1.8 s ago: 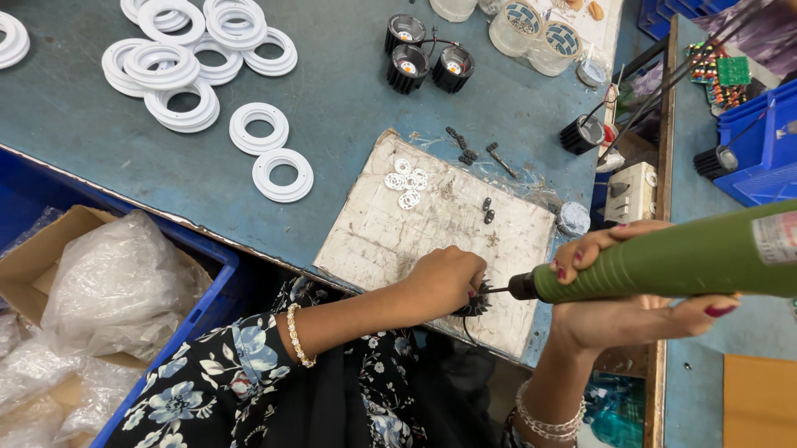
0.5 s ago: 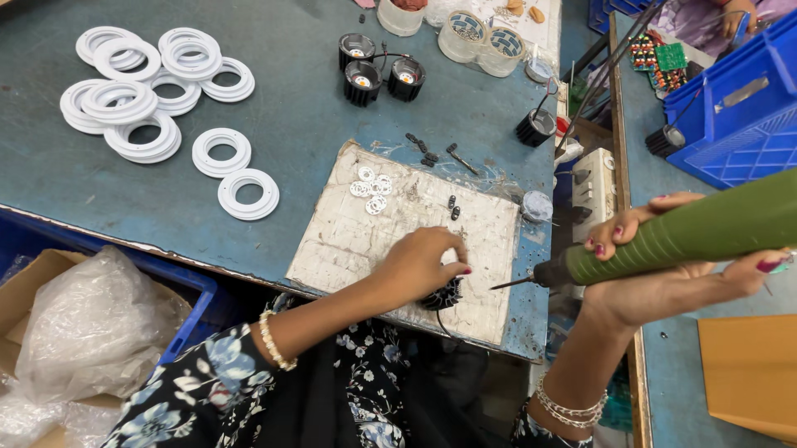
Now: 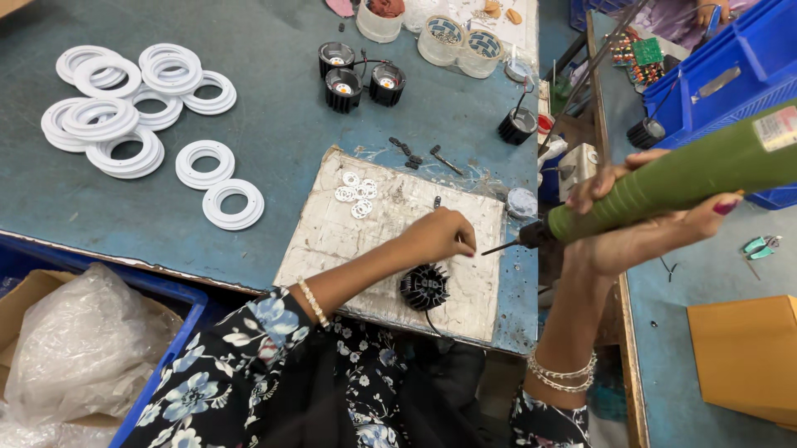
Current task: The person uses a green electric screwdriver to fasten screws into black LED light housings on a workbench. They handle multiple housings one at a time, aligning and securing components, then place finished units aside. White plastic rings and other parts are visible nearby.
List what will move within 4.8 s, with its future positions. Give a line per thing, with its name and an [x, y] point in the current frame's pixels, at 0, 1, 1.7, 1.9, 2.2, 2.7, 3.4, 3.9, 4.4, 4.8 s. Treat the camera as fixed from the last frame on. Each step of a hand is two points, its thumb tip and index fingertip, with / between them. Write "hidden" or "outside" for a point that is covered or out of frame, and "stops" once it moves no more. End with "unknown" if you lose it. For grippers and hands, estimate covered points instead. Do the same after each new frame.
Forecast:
green electric screwdriver: [666, 183] [663, 199] [687, 215] [691, 229] [686, 234] [660, 233] [634, 232] [600, 222] [576, 211] [558, 209]
left hand: [471, 256]/[469, 250] [442, 231]/[437, 224] [449, 225]/[447, 220] [443, 244]/[448, 240] [440, 283]/[435, 279] [442, 293]/[439, 288] [424, 314]/[426, 275] [416, 315]/[424, 279] stops
right hand: [733, 230]/[637, 179] [709, 239]/[599, 207] [729, 264]/[619, 224] [768, 288]/[642, 239] outside/[647, 242] [759, 305]/[614, 243] [719, 300]/[594, 231] [640, 266]/[543, 222] [617, 245]/[525, 210] [601, 242]/[511, 207]

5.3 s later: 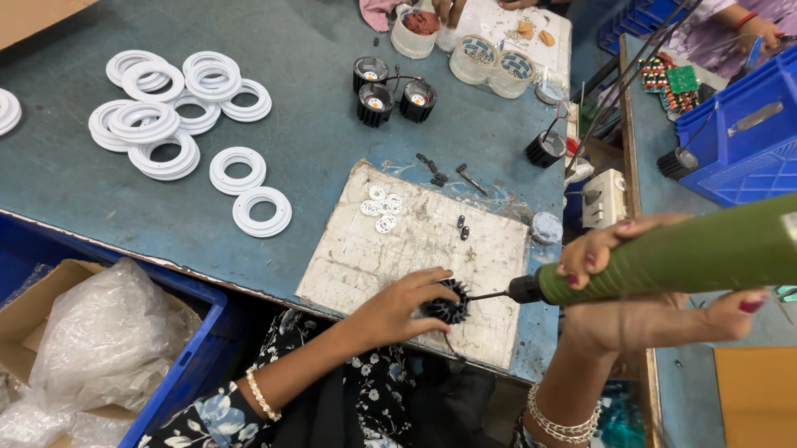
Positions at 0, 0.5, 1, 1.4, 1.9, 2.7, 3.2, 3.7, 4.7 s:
green electric screwdriver: [673, 259] [698, 261] [683, 290] [677, 314] [677, 309] [657, 318] [664, 316] [663, 305] [642, 274]
left hand: [448, 326]/[452, 295] [440, 228]/[437, 226] [454, 296]/[456, 289] [453, 332]/[461, 308] [458, 333]/[464, 304] [440, 345]/[450, 304] [439, 315]/[449, 292] [433, 311]/[446, 295] [449, 327]/[442, 269]
right hand: [758, 328]/[621, 259] [788, 327]/[647, 258] [794, 362]/[660, 283] [786, 390]/[654, 300] [781, 402]/[637, 300] [722, 395]/[608, 301] [734, 404]/[620, 301] [727, 386]/[624, 287] [695, 356]/[592, 267]

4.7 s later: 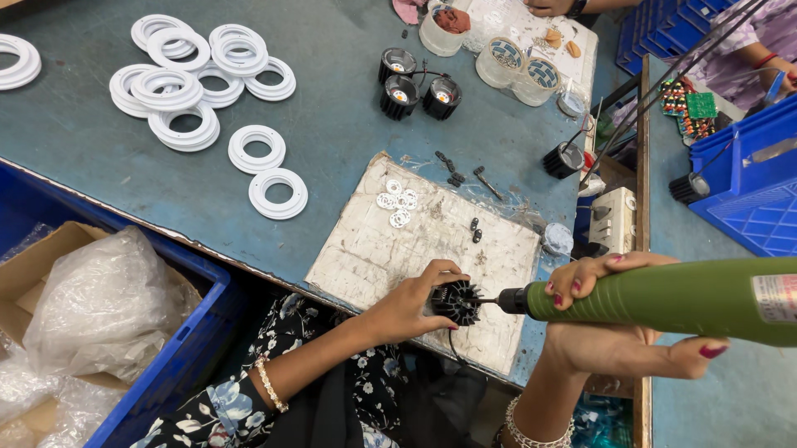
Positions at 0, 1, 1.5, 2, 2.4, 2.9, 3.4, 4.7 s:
green electric screwdriver: [666, 299] [646, 278] [636, 267] [671, 293] [664, 291] [654, 283] [642, 286] [770, 258]
black finned LED housing: [455, 302] [454, 304] [455, 303] [452, 301] [452, 299] [452, 295] [452, 298] [437, 293]
left hand: [456, 329]/[455, 271] [457, 334]/[455, 266] [459, 333]/[453, 266] [458, 333]/[469, 278] [459, 332]/[468, 278] [458, 330]/[467, 277] [456, 334]/[470, 284] [414, 259]/[455, 284]
right hand: [714, 385]/[613, 286] [586, 248]/[591, 256] [566, 245]/[585, 250] [632, 262]/[639, 269] [624, 262]/[629, 265] [620, 252]/[622, 258] [594, 253]/[606, 262] [649, 306]/[707, 315]

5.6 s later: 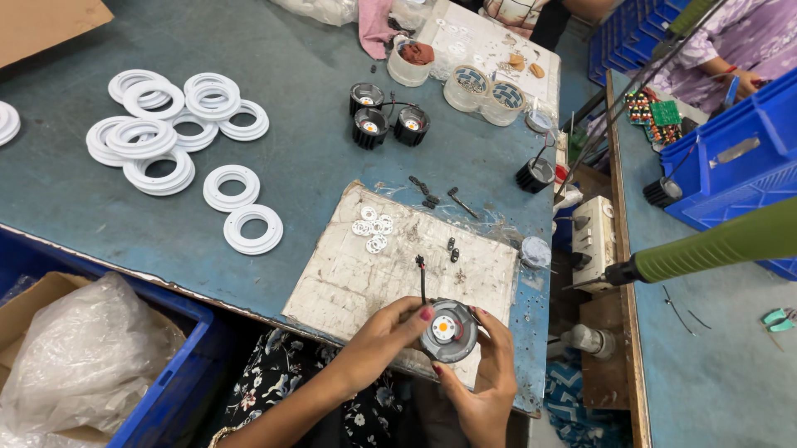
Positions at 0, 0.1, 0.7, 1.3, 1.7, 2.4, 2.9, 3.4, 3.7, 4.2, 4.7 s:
black finned LED housing: [446, 330] [449, 330] [360, 171] [352, 141] stops
black finned LED housing: [534, 174] [534, 174] [534, 174] [534, 174] [534, 174] [543, 183] [419, 346] [434, 356] [422, 372] stops
square LED chip with yellow centre: hidden hidden hidden hidden hidden hidden [391, 248] [425, 273] [444, 306] [485, 380] hidden
left hand: [424, 314]/[437, 313] [430, 318]/[441, 312] [354, 156]/[354, 166] [397, 183]/[388, 168] [521, 217]/[519, 176] [547, 204]/[559, 148] [438, 382]/[430, 294] [458, 390]/[421, 288] [432, 408]/[437, 348] [435, 411]/[436, 343] [442, 417]/[436, 339]
right hand: [433, 363]/[479, 310] [436, 362]/[481, 309] [462, 321]/[464, 310] [462, 320]/[463, 312] [457, 318]/[457, 312] [465, 317]/[463, 311] [411, 363]/[423, 329] [432, 370]/[441, 335] [466, 375]/[467, 337] [438, 375]/[431, 342] [448, 367]/[444, 346]

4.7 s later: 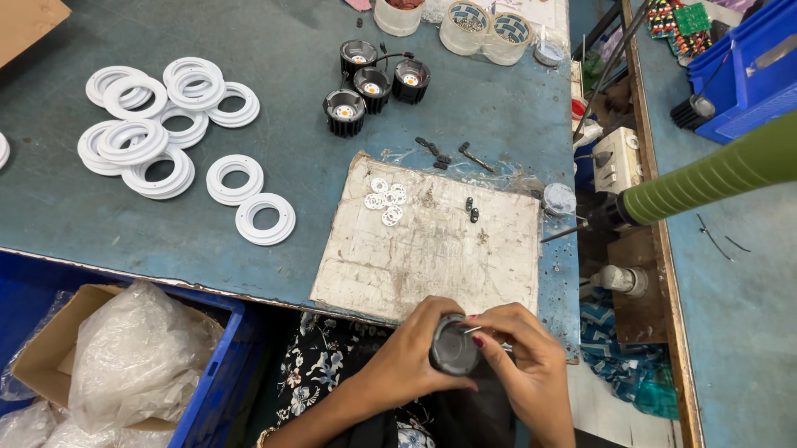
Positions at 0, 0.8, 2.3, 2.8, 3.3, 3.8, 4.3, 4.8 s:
black finned LED housing: [455, 346] [451, 327] [448, 300] stops
left hand: [475, 388]/[460, 312] [476, 356]/[439, 291] [455, 320]/[456, 263] [446, 280]/[446, 270] [440, 285]/[450, 272] [440, 282]/[445, 282] [439, 288]/[442, 285] [435, 286]/[437, 281]
right hand: [475, 340]/[469, 320] [460, 345]/[454, 329] [460, 282]/[466, 264] [467, 285]/[471, 262] [466, 285]/[464, 270] [462, 299]/[469, 276] [441, 328]/[448, 258] [463, 291]/[459, 276]

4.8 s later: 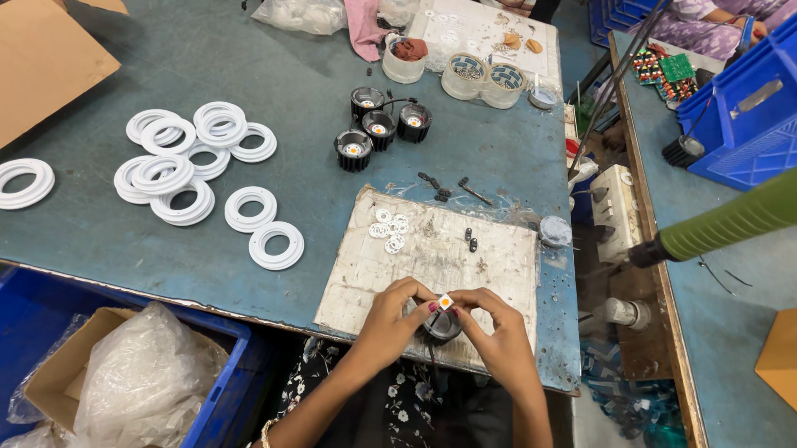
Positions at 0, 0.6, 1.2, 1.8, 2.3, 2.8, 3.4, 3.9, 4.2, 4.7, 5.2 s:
small white LED holder disc: [394, 244] [394, 244] [456, 256] [471, 319] [467, 317] [472, 315] [468, 313] [463, 314] [461, 319] [452, 317] [433, 318]
square LED chip with yellow centre: [445, 301] [441, 309] [444, 305] [460, 312] [466, 316] [472, 315] [468, 313] [463, 314] [461, 321] [452, 317] [432, 318]
left hand: [430, 310]/[433, 305] [426, 315]/[428, 317] [431, 310]/[432, 313] [447, 317]/[448, 319] [448, 320]/[455, 320] [451, 320]/[457, 320] [453, 319]/[457, 319] [454, 315]/[452, 316] [450, 317]/[450, 314] [439, 316]/[432, 315] [403, 315]/[408, 316]
right hand: [457, 314]/[453, 300] [400, 262]/[401, 239] [461, 263]/[454, 254] [480, 323]/[481, 310] [474, 318]/[471, 306] [481, 313]/[478, 308] [477, 312]/[475, 307] [475, 320]/[468, 313] [472, 321]/[468, 320] [462, 328]/[466, 324] [457, 341]/[458, 328]

